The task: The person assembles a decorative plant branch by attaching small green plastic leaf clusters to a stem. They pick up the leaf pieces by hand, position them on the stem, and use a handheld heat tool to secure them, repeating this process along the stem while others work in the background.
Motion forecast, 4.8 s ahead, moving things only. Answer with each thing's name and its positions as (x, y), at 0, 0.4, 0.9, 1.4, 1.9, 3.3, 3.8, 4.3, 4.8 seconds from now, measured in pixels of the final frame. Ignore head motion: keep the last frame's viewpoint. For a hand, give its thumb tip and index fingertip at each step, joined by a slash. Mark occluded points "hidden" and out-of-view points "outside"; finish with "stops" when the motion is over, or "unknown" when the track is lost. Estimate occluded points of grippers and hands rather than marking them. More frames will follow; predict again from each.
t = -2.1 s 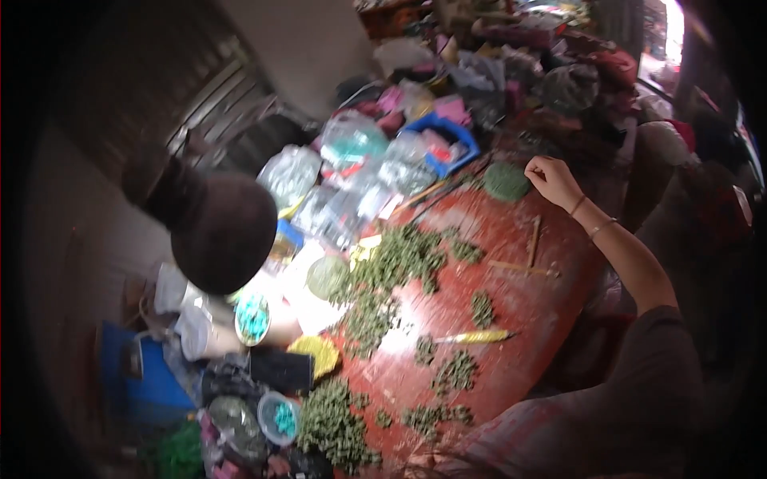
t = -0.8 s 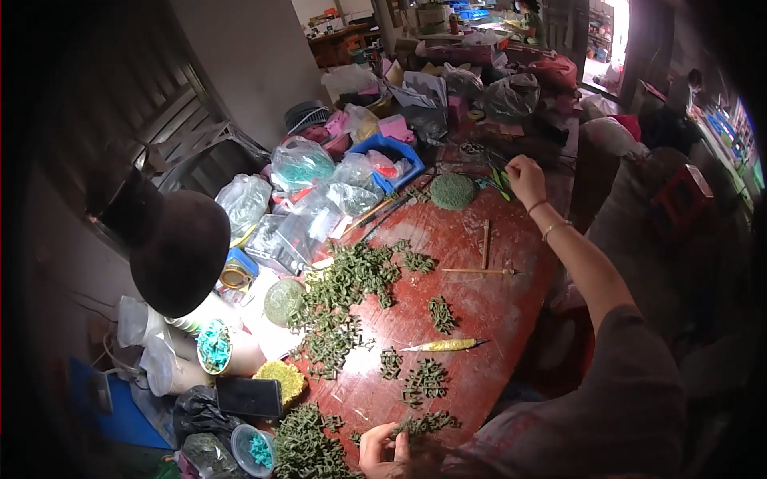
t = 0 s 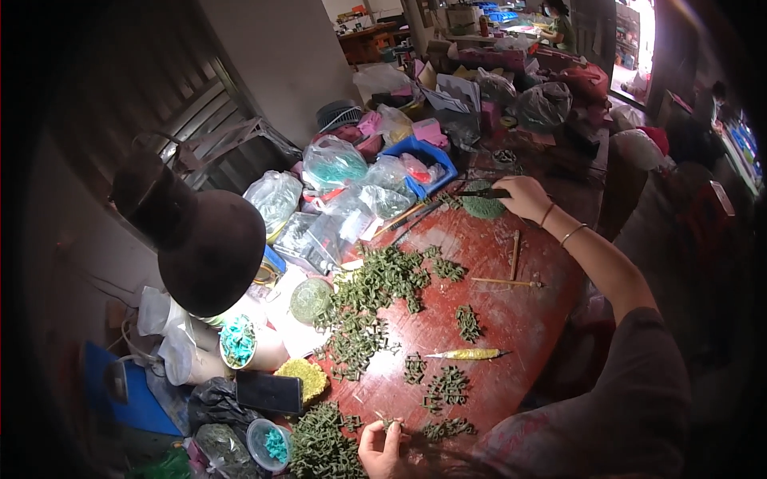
black soldering iron: (491, 194) (487, 225) (465, 269) (501, 290) (489, 298) hidden (422, 403) (421, 403) (448, 328)
round green scouring pad: (482, 201) (484, 226) (463, 283) (471, 276) stops
small green plastic leaf cluster: (389, 422) (389, 428) (391, 429) (401, 423) (400, 422) (406, 420) (404, 422) stops
left hand: (397, 432)/(394, 424) (391, 430)/(385, 427) (395, 431)/(391, 428) (407, 425)/(397, 419) (405, 425)/(391, 410) (411, 425)/(399, 408) unknown
right hand: (499, 197)/(497, 188) (493, 230)/(493, 221) (481, 277)/(484, 254) (514, 293)/(520, 280) (509, 299)/(517, 290) unknown

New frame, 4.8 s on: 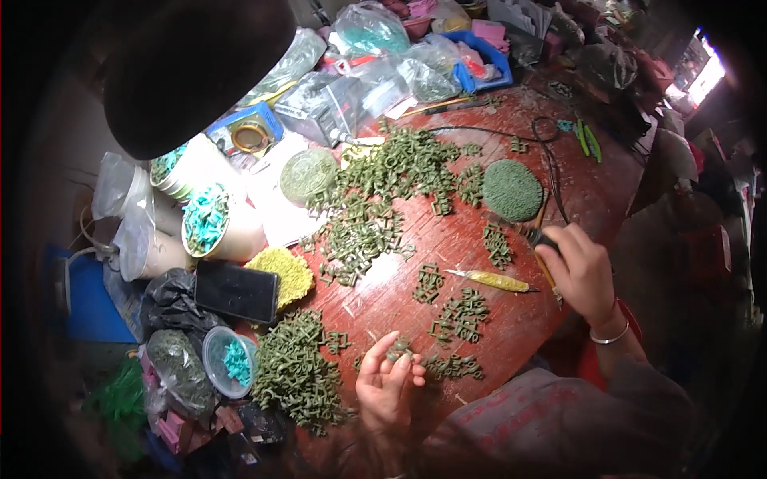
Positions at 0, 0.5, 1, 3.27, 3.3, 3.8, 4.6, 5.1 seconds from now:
black soldering iron: (535, 236) (561, 222) (472, 335) (468, 338) stops
small green plastic leaf cluster: (399, 352) (407, 346) stops
left hand: (405, 358)/(392, 333) (412, 356)/(398, 330) (420, 355)/(404, 332) (425, 358)/(413, 334) (425, 358)/(412, 334) (396, 354)/(411, 339) (388, 353)/(411, 346) (389, 353)/(413, 344)
right hand: (540, 255)/(547, 238) (561, 234)/(570, 226) (494, 342)/(500, 324) (493, 344)/(499, 325) (493, 344)/(499, 325) (488, 347)/(494, 327) (482, 349)/(490, 329) (484, 351)/(491, 330)

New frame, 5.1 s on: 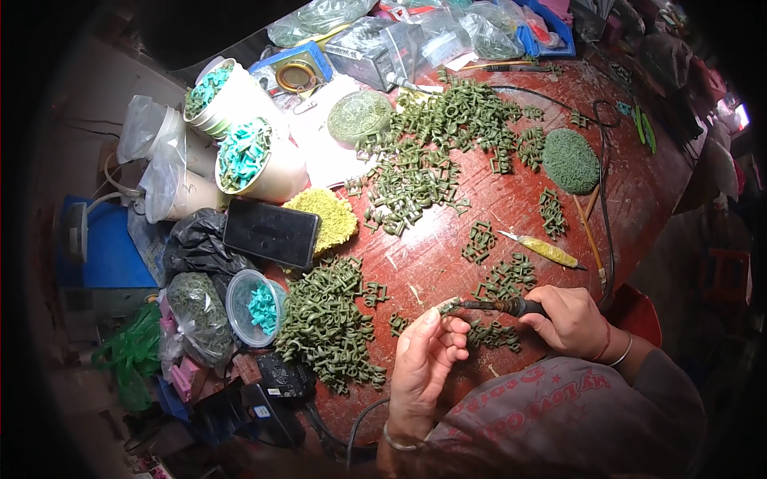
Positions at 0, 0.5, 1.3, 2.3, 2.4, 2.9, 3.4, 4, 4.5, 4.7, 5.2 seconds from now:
black soldering iron: (516, 307) (552, 279) (636, 108) (630, 125) (632, 127) (638, 137) stops
wooden-handled craft knife: (591, 239) (591, 239) (591, 239) (591, 239) (591, 239) (591, 239) (614, 223) (564, 238) (545, 273) (542, 270) (539, 302)
small green plastic leaf cluster: (449, 307) (442, 307) hidden (439, 307) (440, 307) (445, 312) (449, 313) (452, 312) (458, 307) (456, 308) (467, 316)
right hand: (521, 323)/(532, 302) (554, 290)/(564, 269) (641, 103)/(645, 101) (630, 135)/(631, 137) (628, 137)/(631, 141) (579, 225)/(591, 224) (602, 220)/(610, 222) (525, 266)/(523, 265) (485, 301)/(486, 290) (486, 300)/(486, 290) (481, 326)/(485, 314)

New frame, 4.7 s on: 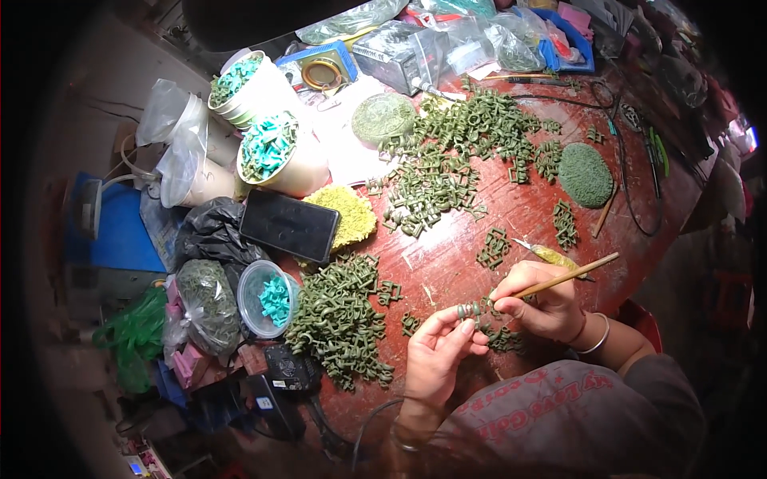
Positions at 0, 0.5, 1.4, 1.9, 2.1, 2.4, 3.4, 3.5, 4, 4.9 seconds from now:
wooden-handled craft knife: (555, 280) (550, 310) (548, 331) (548, 301) (550, 307) (547, 310) (544, 295) (543, 292) (540, 288) (539, 285)
small green plastic leaf cluster: (469, 311) (479, 320) (481, 316) (488, 318) (490, 319) (488, 322) stops
left hand: (468, 325)/(468, 308) (476, 333)/(474, 315) (483, 334)/(474, 317) (486, 335)/(481, 321) (485, 335)/(481, 320) (487, 339)/(480, 322) (481, 337)/(479, 321) (481, 337)/(479, 321) (481, 337)/(479, 323) (474, 332)/(470, 318)
right hand: (500, 305)/(501, 296) (494, 330)/(498, 319) (491, 334)/(496, 320) (494, 325)/(500, 316) (494, 325)/(500, 316) (493, 331)/(498, 321) (497, 325)/(499, 317) (496, 323)/(498, 315) stops

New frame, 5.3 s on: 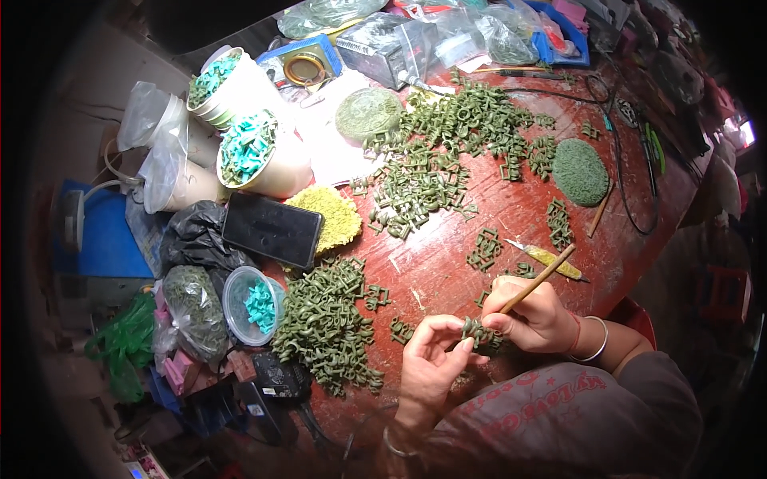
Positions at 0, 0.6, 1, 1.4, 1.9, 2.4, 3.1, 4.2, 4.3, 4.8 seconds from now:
wooden-handled craft knife: (530, 287) (556, 286) (541, 307) (547, 313) (556, 283) (539, 334) (528, 354) (652, 173) (652, 172) (656, 200)
small green plastic leaf cluster: (475, 331) (463, 323) (468, 330) (471, 333) (461, 324) (452, 318) (454, 318) hidden hidden (434, 353)
left hand: (466, 339)/(460, 324) (440, 330)/(449, 314) (447, 332)/(458, 321) (451, 334)/(462, 324) (441, 330)/(446, 319) (435, 327)/(436, 317) (456, 336)/(439, 323) (452, 352)/(448, 343) (453, 350)/(448, 341) (451, 356)/(443, 350)
right hand: (484, 325)/(489, 317) (496, 312)/(497, 305) (484, 331)/(484, 320) (486, 327)/(488, 318) (494, 307)/(494, 301) (484, 337)/(482, 323) (478, 348)/(474, 324) (645, 151)/(649, 151) (647, 149)/(656, 151) (638, 168)/(647, 162)

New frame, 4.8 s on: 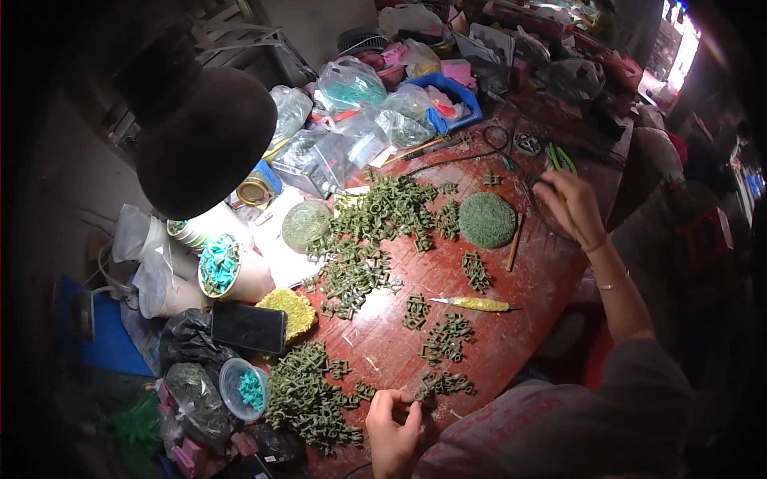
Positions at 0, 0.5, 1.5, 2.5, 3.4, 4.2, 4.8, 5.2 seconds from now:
black soldering iron: (546, 180) (522, 232) (451, 350) (450, 349) (524, 235) (451, 351) stops
wooden-handled craft knife: (567, 210) (552, 254) (489, 347) (489, 346) (551, 263) (492, 349) stops
small green plastic leaf cluster: (401, 405) (399, 370) (396, 372) (395, 372) stops
left hand: (418, 404)/(408, 401) (401, 378)/(393, 365) (397, 382)/(393, 372) (396, 382)/(393, 373) (384, 385)/(386, 377) (389, 384)/(385, 372) (388, 384)/(382, 372) (375, 383)/(385, 376)
right hand: (540, 191)/(548, 181) (526, 247)/(531, 232) (463, 356)/(460, 335) (462, 356)/(461, 336) (535, 246)/(539, 233) (459, 361)/(460, 338) stops

